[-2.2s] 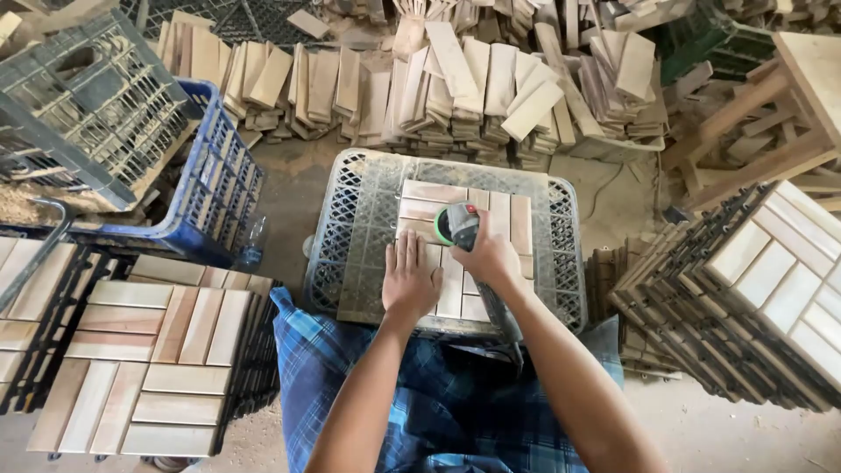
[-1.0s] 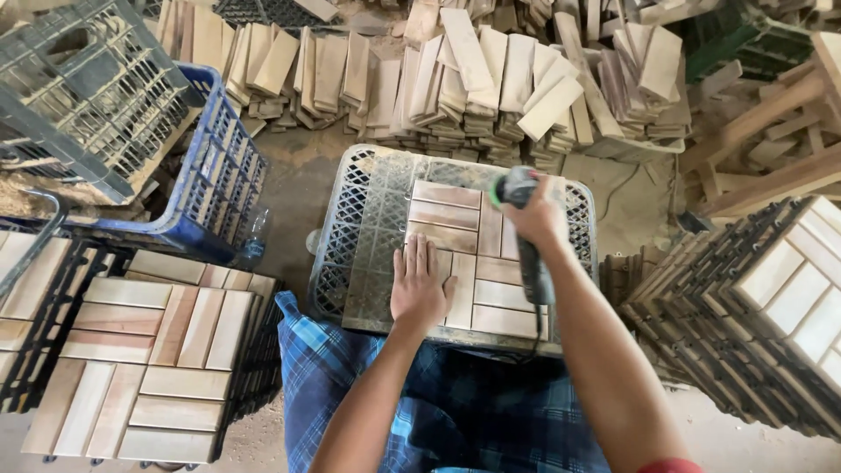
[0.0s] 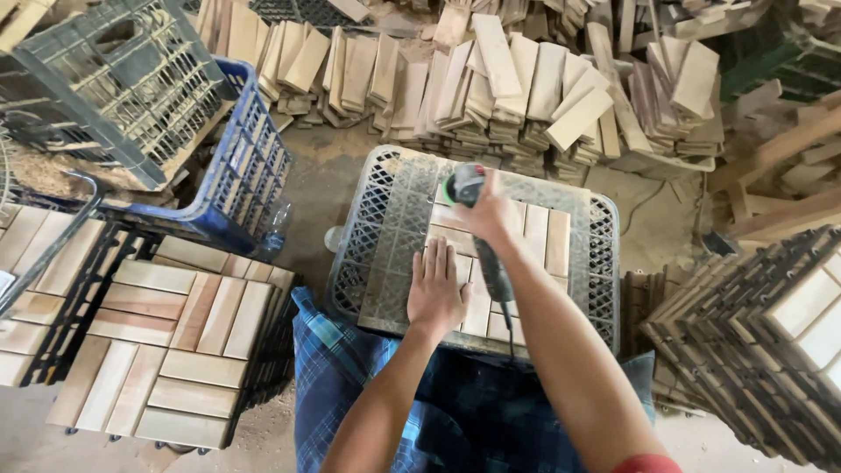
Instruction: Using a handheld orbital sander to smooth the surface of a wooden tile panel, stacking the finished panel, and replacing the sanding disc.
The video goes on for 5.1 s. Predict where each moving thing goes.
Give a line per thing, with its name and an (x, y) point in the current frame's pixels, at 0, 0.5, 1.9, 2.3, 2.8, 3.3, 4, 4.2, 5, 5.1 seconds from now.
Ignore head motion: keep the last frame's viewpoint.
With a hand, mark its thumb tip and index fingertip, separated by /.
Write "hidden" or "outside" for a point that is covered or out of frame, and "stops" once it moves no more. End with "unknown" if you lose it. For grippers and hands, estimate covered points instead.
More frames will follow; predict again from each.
handheld sander with green disc: (474, 213) (486, 212) (520, 242) (580, 251) (521, 244) (501, 275) (554, 296) (574, 301) (524, 290) (556, 283)
left hand: (471, 287)/(451, 249) (472, 287)/(451, 249) (473, 280)/(453, 247) (470, 234)/(486, 201) (461, 247)/(438, 219) (455, 292)/(424, 284) (465, 281)/(448, 248) stops
right hand: (446, 210)/(469, 183) (461, 205)/(488, 180) (494, 238)/(532, 202) (558, 243)/(599, 221) (501, 240)/(530, 209) (478, 271)/(505, 234) (530, 287)/(566, 260) (555, 291)/(594, 271) (499, 286)/(533, 255) (534, 276)/(569, 251)

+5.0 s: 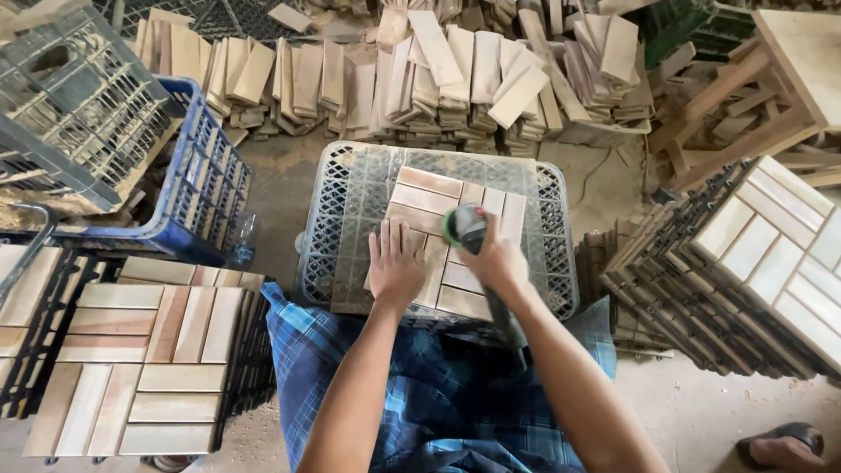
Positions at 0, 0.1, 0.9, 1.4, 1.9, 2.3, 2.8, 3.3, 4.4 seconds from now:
handheld sander with green disc: (480, 252) (508, 241) (533, 210) (445, 208) (431, 198) (465, 198) (437, 203) (484, 216) (523, 233)
left hand: (422, 255)/(404, 224) (424, 255)/(405, 225) (424, 253)/(403, 224) (422, 250)/(401, 226) (420, 252)/(400, 224) (421, 252)/(401, 224) (422, 255)/(402, 227) (422, 252)/(402, 226) (436, 212)/(436, 184)
right hand: (456, 251)/(484, 219) (488, 238)/(517, 211) (511, 204)/(551, 180) (420, 207)/(445, 175) (406, 192)/(429, 161) (441, 193)/(467, 165) (411, 198)/(429, 170) (461, 211)/(489, 179) (502, 229)/(532, 206)

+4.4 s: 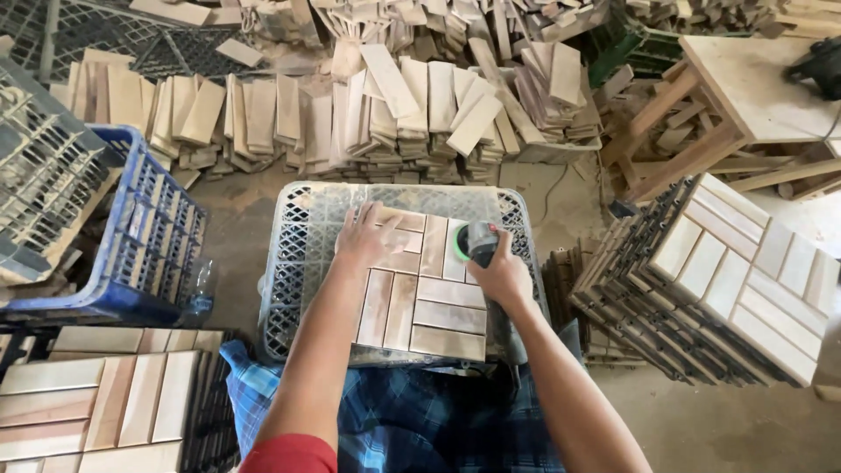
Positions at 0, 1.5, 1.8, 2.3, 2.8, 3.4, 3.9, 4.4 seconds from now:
handheld sander with green disc: (489, 265) (482, 275) (441, 283) (441, 275) (421, 272) (412, 266) (403, 258) (411, 236)
left hand: (402, 247)/(399, 218) (385, 289)/(367, 262) (386, 290)/(364, 263) (388, 290)/(363, 262) (387, 289)/(357, 262) stops
right hand: (468, 263)/(496, 237) (458, 271)/(485, 244) (419, 284)/(442, 247) (416, 278)/(442, 237) (399, 280)/(420, 238) (389, 268)/(408, 229) (378, 260)/(396, 219) (387, 239)/(404, 201)

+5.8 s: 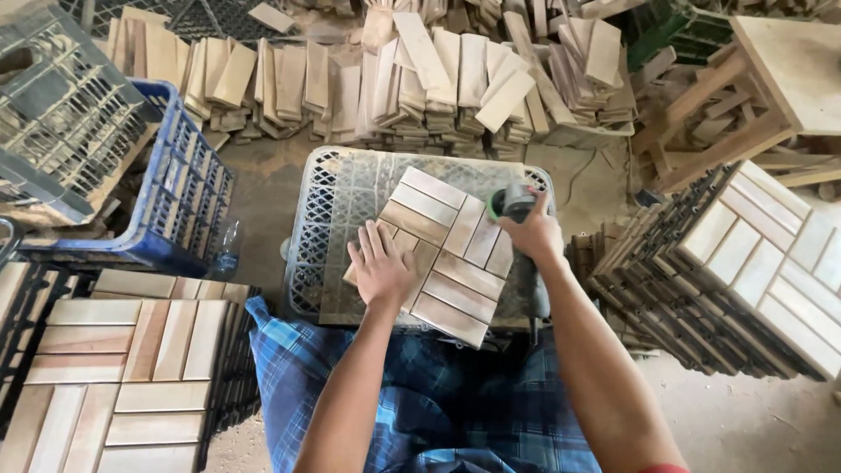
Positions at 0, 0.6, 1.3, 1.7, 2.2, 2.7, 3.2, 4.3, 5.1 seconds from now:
handheld sander with green disc: (522, 231) (534, 247) (508, 260) (518, 257) (509, 257) (505, 253) (489, 246) (456, 223) (449, 197)
square slatted wooden tile panel: (440, 250) (440, 251) (429, 238) stops
left hand: (410, 257)/(382, 229) (411, 253)/(388, 227) (396, 243)/(391, 222) (394, 250)/(384, 230) stops
right hand: (500, 221)/(538, 195) (512, 238)/(545, 216) (486, 254)/(518, 227) (496, 250)/(529, 225) (486, 256)/(514, 227) (483, 250)/(513, 221) (469, 246)/(494, 215) (432, 226)/(461, 189) (428, 192)/(453, 163)

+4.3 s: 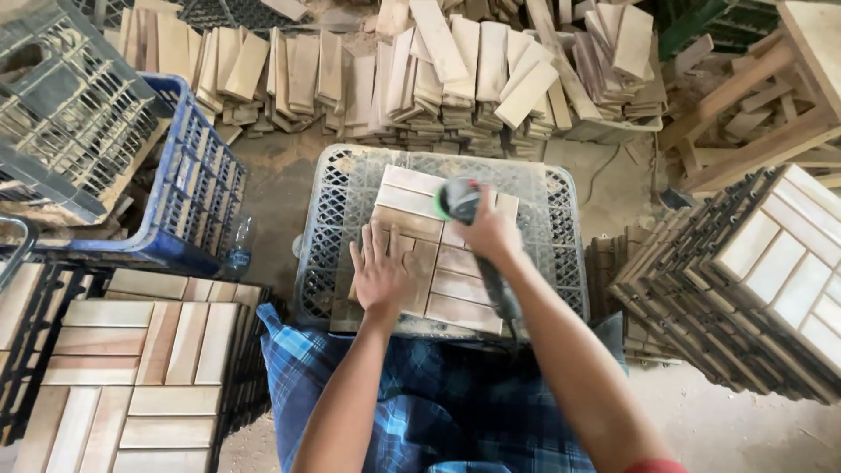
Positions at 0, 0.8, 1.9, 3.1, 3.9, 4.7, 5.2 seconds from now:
handheld sander with green disc: (473, 229) (466, 200) (506, 254) (492, 279) (535, 268) (484, 273) (476, 249)
left hand: (410, 256)/(395, 226) (411, 256)/(395, 228) (431, 212)/(433, 174) (416, 261)/(379, 239) (419, 266)/(400, 235) (418, 263)/(400, 229) (420, 261)/(393, 230)
right hand: (448, 231)/(479, 193) (444, 194)/(471, 164) (485, 256)/(512, 221) (469, 278)/(495, 239) (515, 262)/(546, 236) (463, 274)/(487, 235) (451, 256)/(478, 210)

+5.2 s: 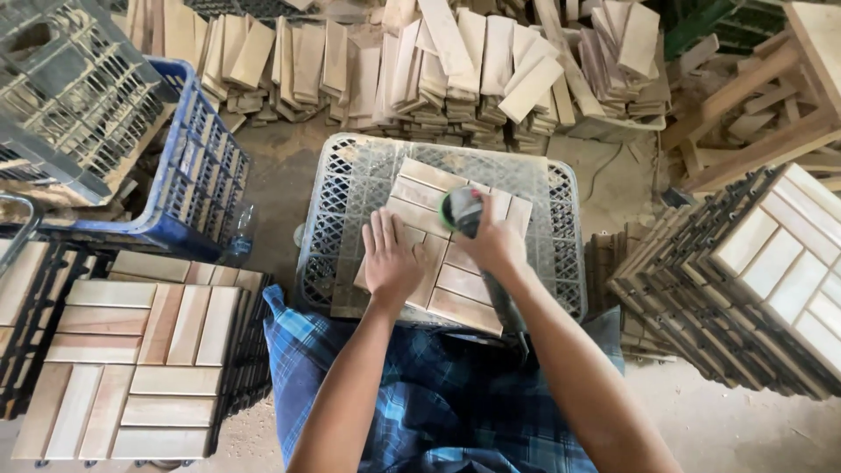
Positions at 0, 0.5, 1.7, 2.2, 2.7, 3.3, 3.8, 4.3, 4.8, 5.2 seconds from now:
handheld sander with green disc: (477, 238) (470, 208) (441, 206) (432, 198) (460, 187) (469, 225) (503, 234) (497, 257) (502, 256) (519, 240)
left hand: (422, 249)/(396, 218) (423, 250)/(393, 219) (422, 249)/(392, 219) (423, 251)/(393, 221) (424, 248)/(393, 218) (421, 245)/(400, 218) (417, 248)/(394, 228) (423, 250)/(394, 236) (429, 225)/(413, 190) (435, 207)/(415, 173)
right hand: (453, 244)/(480, 200) (447, 205)/(472, 173) (424, 209)/(435, 169) (412, 198)/(424, 158) (437, 185)/(458, 150) (453, 218)/(483, 181) (482, 232)/(513, 198) (477, 255)/(503, 223) (483, 256)/(506, 222) (499, 237)/(524, 207)

